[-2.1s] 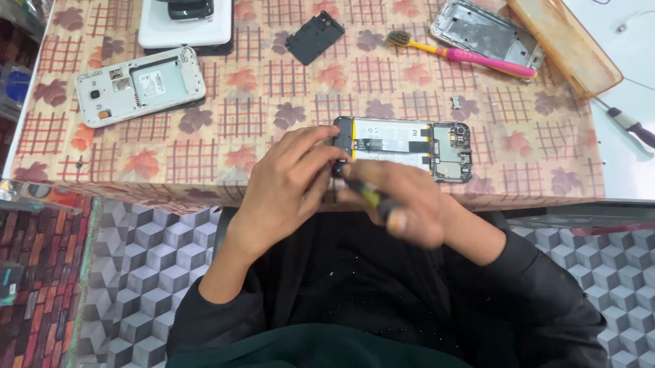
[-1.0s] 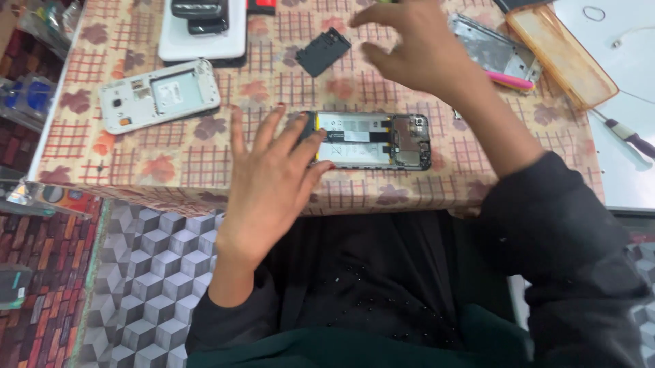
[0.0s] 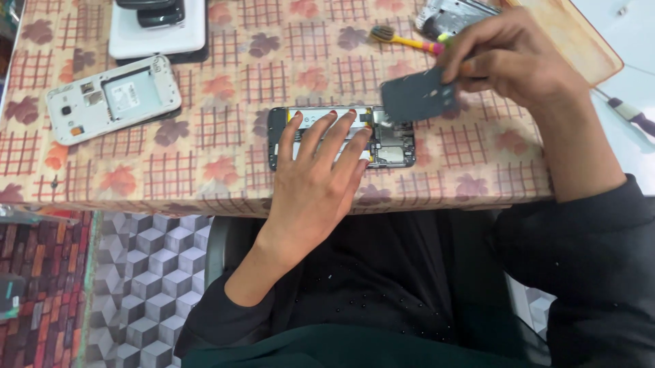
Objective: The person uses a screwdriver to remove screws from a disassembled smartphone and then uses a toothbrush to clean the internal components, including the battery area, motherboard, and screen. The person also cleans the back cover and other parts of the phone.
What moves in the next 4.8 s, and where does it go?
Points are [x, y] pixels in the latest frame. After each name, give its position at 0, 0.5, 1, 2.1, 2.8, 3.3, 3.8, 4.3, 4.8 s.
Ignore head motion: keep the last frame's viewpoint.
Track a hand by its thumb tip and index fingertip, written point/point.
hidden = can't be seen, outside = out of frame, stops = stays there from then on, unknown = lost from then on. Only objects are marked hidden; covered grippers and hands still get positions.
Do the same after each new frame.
black and green screwdriver: [444, 40] [445, 35] [420, 80] [417, 89] [423, 80] [420, 88] [419, 87] [488, 21] [490, 25]
black plastic motherboard cover: [418, 96] [434, 103] [398, 128] stops
left hand: [360, 165]/[363, 131] [366, 158]/[364, 111] [376, 168]/[384, 126] [397, 194]/[397, 140] [396, 192]/[398, 136] [393, 192]/[393, 133] [399, 194]/[398, 145] [393, 192]/[406, 141] [384, 181]/[403, 141]
right hand: [464, 71]/[452, 71] [453, 73]/[440, 69] [406, 103]/[391, 89] [402, 117]/[386, 99] [405, 109]/[391, 82] [403, 114]/[386, 88] [404, 107]/[384, 86] [539, 1]/[544, 19] unknown

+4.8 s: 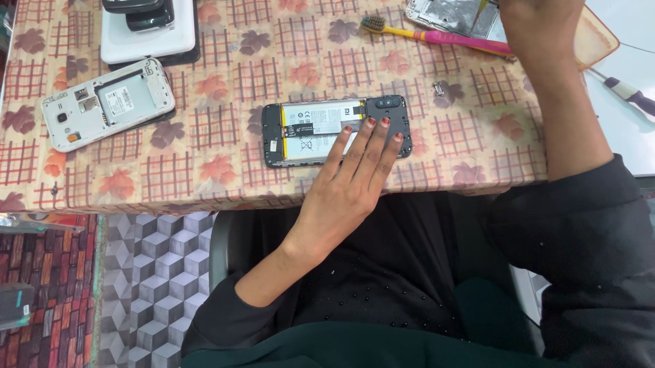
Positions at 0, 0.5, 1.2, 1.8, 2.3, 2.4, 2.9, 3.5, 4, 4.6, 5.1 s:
black and green screwdriver: [485, 7] [486, 12] [470, 25] [472, 26] [442, 23] [434, 25] [433, 28] [434, 29] [429, 29] [432, 29] [428, 32]
left hand: [380, 176]/[396, 134] [383, 178]/[397, 135] [385, 179]/[398, 136] [395, 193]/[398, 136] [389, 145]/[388, 122] [388, 143]/[385, 124] [387, 138]/[385, 122] [387, 138]/[386, 122] [394, 127]/[394, 96] [389, 114]/[392, 93] [389, 116]/[385, 110]

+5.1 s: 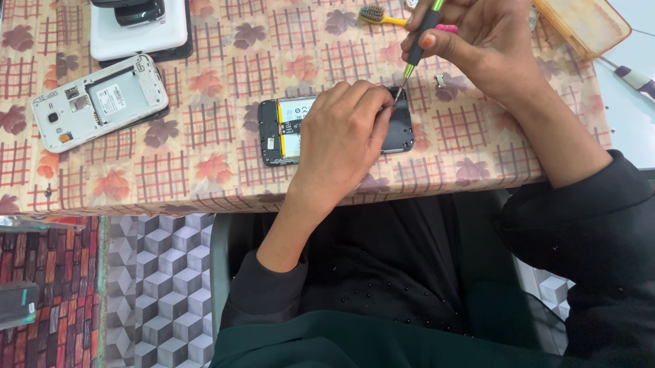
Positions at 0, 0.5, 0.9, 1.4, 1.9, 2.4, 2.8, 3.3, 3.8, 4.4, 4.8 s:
right hand: [422, 35]/[428, 3] [422, 43]/[428, 11] [421, 47]/[429, 11] [421, 48]/[428, 13] [422, 51]/[431, 14] [423, 50]/[432, 20] [422, 50]/[430, 23] [425, 47]/[429, 27] [425, 47]/[430, 30] [427, 45]/[431, 27] [425, 48]/[434, 24]

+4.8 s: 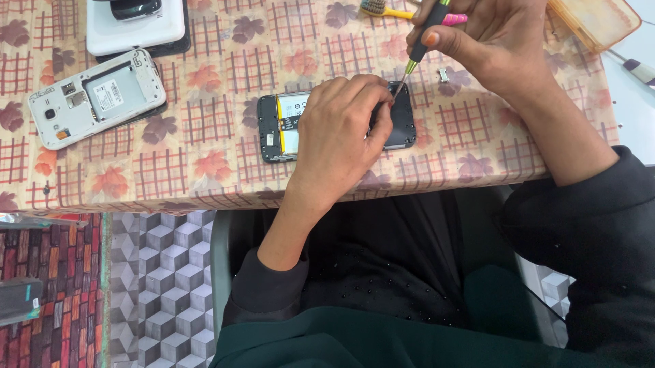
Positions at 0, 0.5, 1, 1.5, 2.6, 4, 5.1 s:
black and green screwdriver: [435, 17] [435, 19] [438, 16] [438, 12] [433, 20] [480, 13] [456, 13]
left hand: [388, 107]/[384, 103] [388, 108]/[384, 105] [386, 104]/[388, 92] [390, 108]/[388, 94] [388, 105]/[387, 93] [386, 162]/[385, 146] [385, 159]/[385, 147]
right hand: [430, 37]/[439, 12] [428, 39]/[438, 9] [436, 30]/outside [434, 22]/outside [426, 41]/[449, 0] [474, 33]/[484, 20] [468, 15]/[470, 6]

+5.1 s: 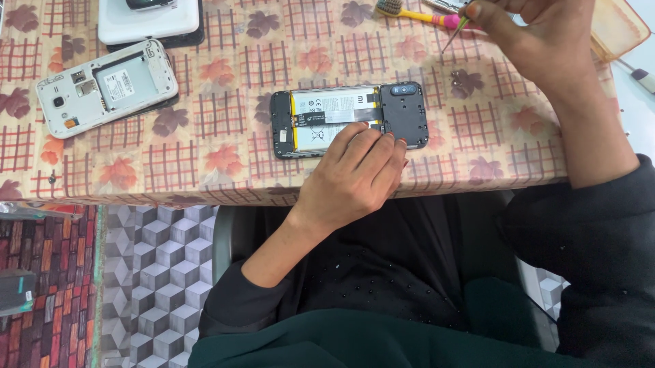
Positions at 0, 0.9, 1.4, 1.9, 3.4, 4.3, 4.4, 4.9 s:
black and green screwdriver: [471, 12] [469, 13] [465, 13] [451, 35] [454, 31] [430, 53] stops
left hand: [397, 155]/[397, 143] [398, 156]/[397, 143] [403, 158]/[395, 142] [399, 156]/[389, 146] [420, 171]/[396, 107] [381, 158]/[385, 132] stops
right hand: [482, 15]/[485, 5] [478, 14]/[486, 11] [462, 34]/[481, 1] [441, 58]/outside [438, 56]/[467, 6] [431, 73]/outside [431, 77]/outside [430, 74]/outside

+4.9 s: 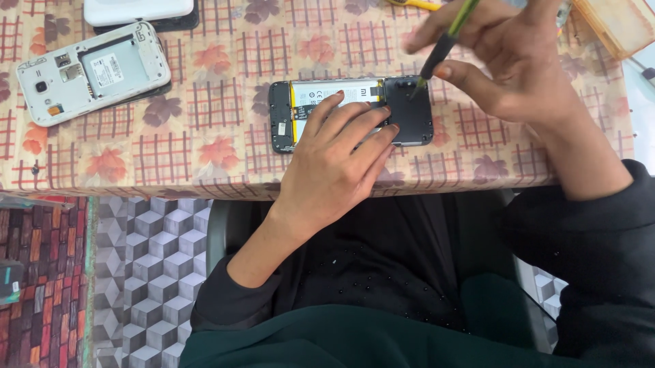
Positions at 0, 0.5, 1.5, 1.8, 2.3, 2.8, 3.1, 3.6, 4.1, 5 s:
black and green screwdriver: [446, 42] [443, 49] [444, 52] [443, 46] [454, 37] [454, 41] [450, 44] [444, 49] [444, 52] [420, 68]
left hand: [387, 151]/[393, 128] [382, 149]/[389, 127] [384, 149]/[390, 128] [386, 150]/[390, 128] [386, 149]/[390, 129] [388, 147]/[388, 136] stops
right hand: [440, 63]/outside [442, 62]/outside [452, 48]/outside [451, 56]/outside [454, 46]/outside [449, 52]/outside [448, 58]/outside [437, 61]/outside [440, 67]/outside [409, 87]/[466, 22]

